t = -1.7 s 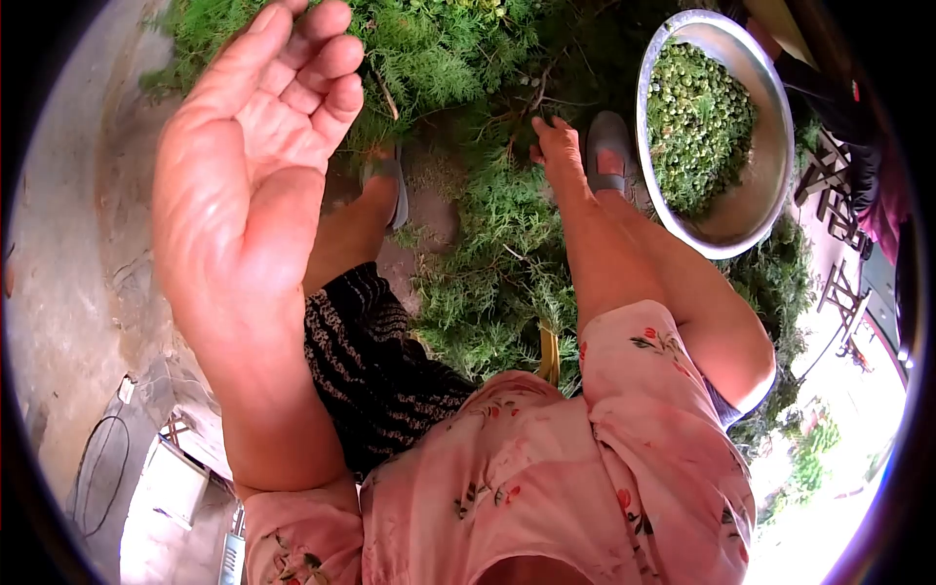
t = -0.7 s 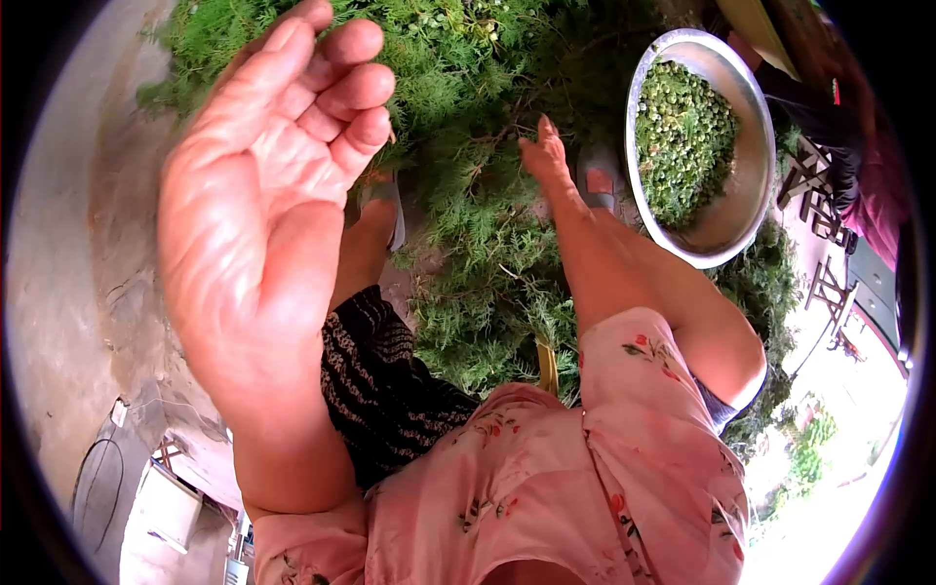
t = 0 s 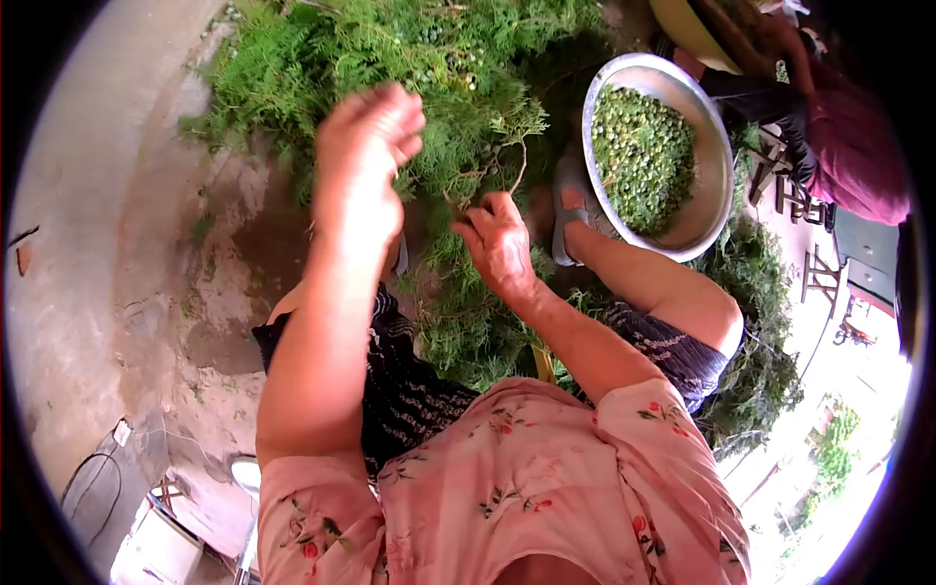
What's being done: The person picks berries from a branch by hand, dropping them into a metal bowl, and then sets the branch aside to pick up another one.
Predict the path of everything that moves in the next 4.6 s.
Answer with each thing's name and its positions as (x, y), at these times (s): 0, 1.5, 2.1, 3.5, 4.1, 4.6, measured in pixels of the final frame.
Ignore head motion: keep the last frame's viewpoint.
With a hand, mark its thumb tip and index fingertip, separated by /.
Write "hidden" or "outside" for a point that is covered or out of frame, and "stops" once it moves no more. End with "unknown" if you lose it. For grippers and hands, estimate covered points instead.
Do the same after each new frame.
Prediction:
large cypress branch with berries: hidden hidden (484, 196) (482, 165) (481, 171) (505, 247)
small forked cypress branch: (494, 154) (771, 320) hidden hidden hidden hidden
left hand: (406, 95)/(405, 98) (414, 84)/(425, 77) (301, 103)/(314, 88) (299, 105)/(322, 86) (364, 110)/(376, 103) (505, 201)/(477, 224)
right hand: (459, 232)/(473, 222) (763, 325)/(773, 317) (518, 236)/(516, 234) (489, 165)/(506, 163) (486, 172)/(488, 177) (507, 265)/(513, 260)

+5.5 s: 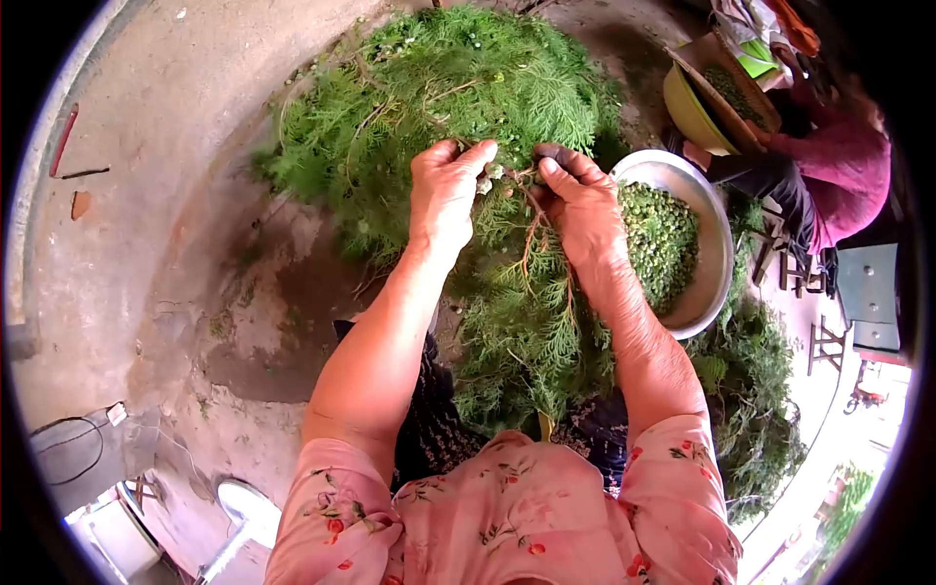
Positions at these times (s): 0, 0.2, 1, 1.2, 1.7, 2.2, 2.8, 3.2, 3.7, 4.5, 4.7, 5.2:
large cypress branch with berries: (490, 173) (479, 160) (464, 140) (468, 143) (481, 147) (508, 156) (515, 156) (520, 180) (509, 177) (512, 171) (510, 173) (496, 170)
left hand: (490, 143)/(488, 149) (492, 139)/(490, 147) (491, 129)/(487, 135) (494, 134)/(493, 141) (513, 143)/(507, 146) (539, 173)/(533, 173) (531, 133)/(522, 163) (526, 159)/(525, 174) (497, 135)/(495, 148) (499, 138)/(492, 156) (499, 142)/(484, 168) (489, 127)/(480, 141)
right hand: (544, 163)/(542, 149) (547, 155)/(544, 141) (498, 187)/(518, 142) (495, 183)/(511, 145) (559, 149)/(550, 142) (589, 122)/(584, 129) (547, 150)/(546, 161) (528, 183)/(531, 199) (635, 189)/(619, 178) (656, 143)/(646, 135) (627, 139)/(616, 138) (582, 151)/(586, 145)

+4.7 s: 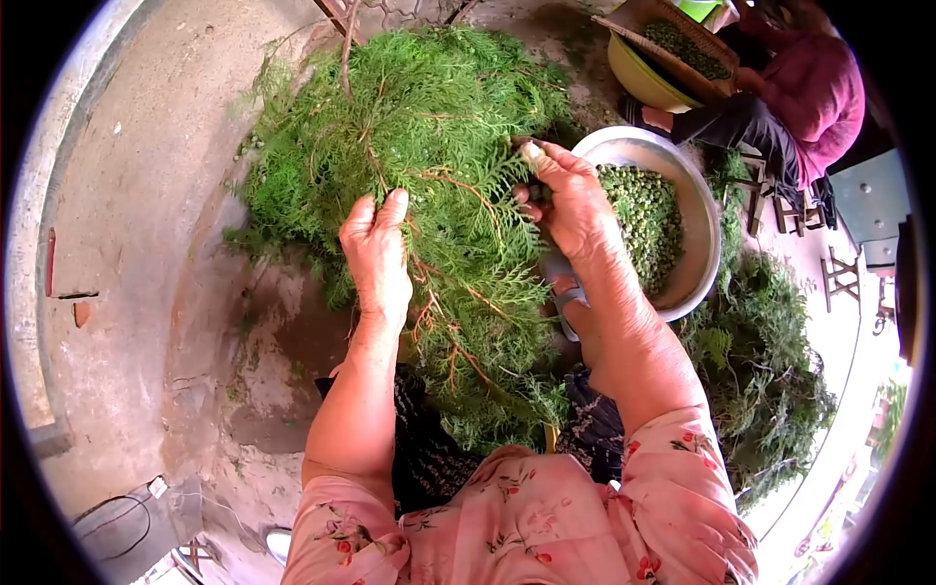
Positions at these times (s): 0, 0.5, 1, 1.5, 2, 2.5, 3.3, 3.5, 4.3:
large cypress branch with berries: (417, 219) (402, 221) (422, 236) (383, 255) (395, 263) (425, 235) (430, 216) (397, 206) (405, 210)
left hand: (398, 192)/(388, 224) (376, 186)/(388, 192) (414, 193)/(421, 189) (342, 197)/(351, 200) (332, 182)/(346, 188) (375, 175)/(362, 178) (446, 203)/(410, 185) stops
right hand: (528, 146)/(520, 147) (473, 181)/(479, 171) (443, 251)/(436, 236) (654, 171)/(652, 152) (578, 195)/(579, 170) (461, 257)/(464, 249) (486, 220)/(493, 223) (531, 191)/(536, 175) (463, 244)/(476, 226)

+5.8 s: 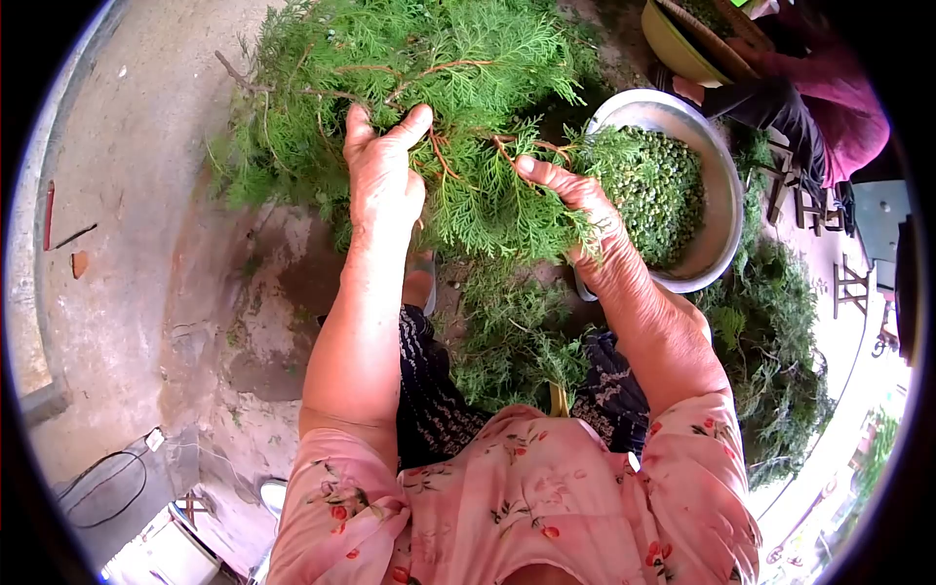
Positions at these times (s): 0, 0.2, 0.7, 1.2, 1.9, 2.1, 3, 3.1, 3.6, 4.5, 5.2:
large cypress branch with berries: (417, 124) (413, 126) (417, 118) (416, 121) (454, 136) (439, 131) (413, 137) (417, 136) (414, 134) (493, 113) (493, 106)
left hand: (423, 106)/(387, 90) (424, 114)/(393, 94) (426, 115)/(396, 96) (381, 106)/(353, 95) (440, 112)/(395, 87) (451, 120)/(419, 89) (420, 118)/(382, 100) (415, 117)/(370, 104) (439, 119)/(415, 100) (531, 232)/(540, 193) (382, 109)/(363, 106)
right hand: (523, 157)/(503, 159) (517, 163)/(510, 152) (537, 171)/(536, 148) (570, 146)/(533, 160) (507, 142)/(490, 134) (508, 154)/(515, 155) (712, 149)/(708, 145) (706, 135)/(701, 136) (489, 210)/(487, 192) (527, 97)/(523, 116) (541, 108)/(541, 111)

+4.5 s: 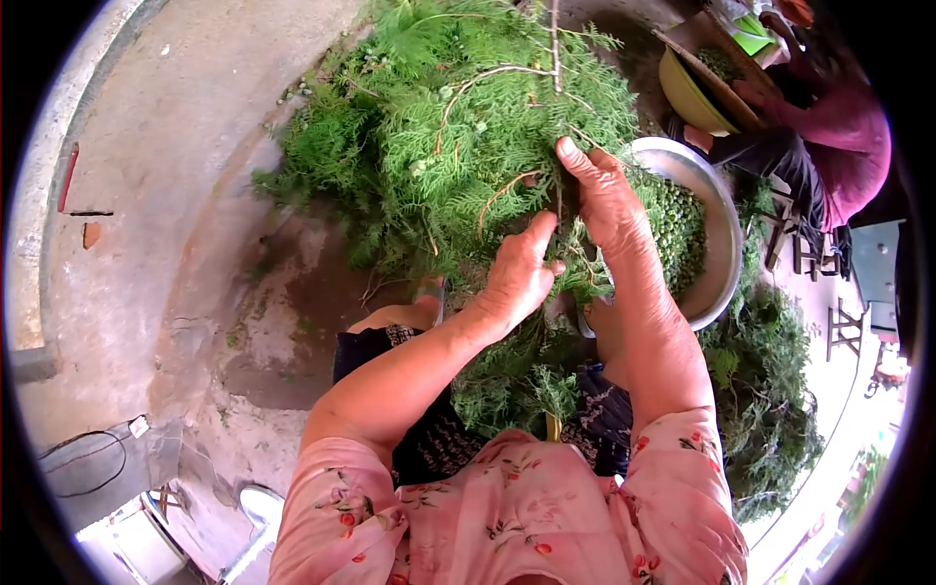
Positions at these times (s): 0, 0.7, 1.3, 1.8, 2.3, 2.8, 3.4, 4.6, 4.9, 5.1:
large cypress branch with berries: (526, 154) (528, 147) (483, 147) (473, 136) (518, 138) (543, 165) (572, 159) (561, 166) (574, 175) (586, 169)
left hand: (549, 266)/(560, 230) (432, 137)/(412, 131) (375, 132)/(395, 140) (387, 131)/(410, 139) (450, 133)/(471, 141) (452, 138)/(466, 157) (420, 147)/(437, 165) (472, 155)/(480, 159) (495, 178)/(505, 177) (479, 172)/(481, 177)
right hand: (561, 143)/(553, 158) (570, 154)/(569, 156) (552, 172)/(554, 193) (519, 227)/(552, 229) (500, 189)/(492, 157) (537, 155)/(526, 158) (574, 132)/(565, 150) (569, 141)/(559, 145) (575, 138)/(570, 153) (556, 146)/(559, 159)

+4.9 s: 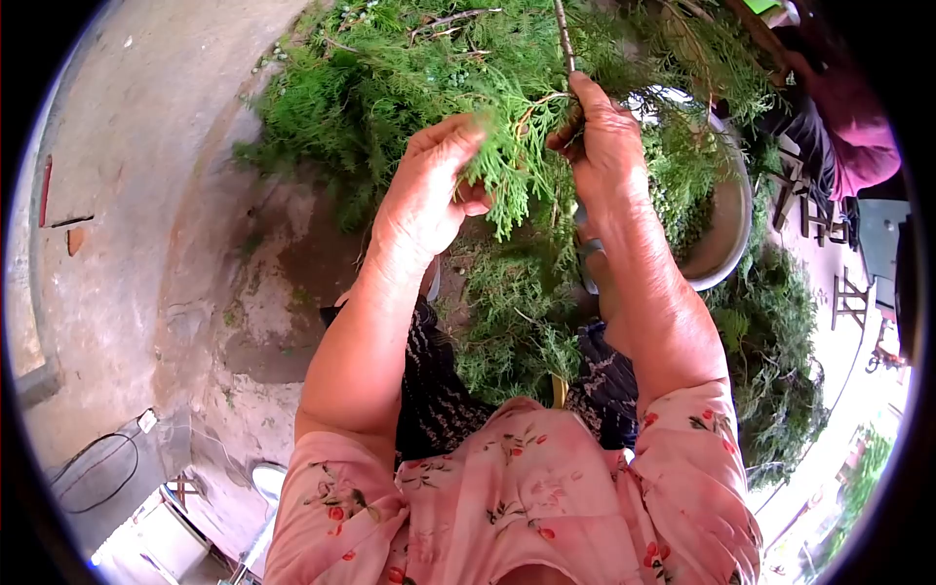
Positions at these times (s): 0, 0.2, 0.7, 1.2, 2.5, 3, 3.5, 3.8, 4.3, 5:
large cypress branch with berries: (578, 117) (591, 110) (569, 114) (566, 144) (478, 94) (448, 95) (469, 88) (469, 86) (471, 129) (450, 151)
handful of green berries: hidden hidden hidden hidden hidden (452, 118) (506, 154) (518, 164) (692, 144) hidden
left hand: (485, 121)/(497, 120) (465, 115)/(469, 121) (425, 84)/(438, 92) (527, 163)/(546, 124) (483, 87)/(495, 102) (419, 66)/(453, 75) (496, 86)/(505, 102) (511, 100)/(515, 110) (411, 71)/(439, 99) (457, 176)/(456, 191)
right hand: (577, 77)/(572, 94) (555, 86)/(559, 101) (519, 109)/(522, 127) (513, 156)/(502, 131) (496, 122)/(502, 121) (552, 113)/(541, 119) (533, 112)/(494, 123) (541, 116)/(504, 125) (708, 137)/(686, 131) (494, 148)/(505, 109)

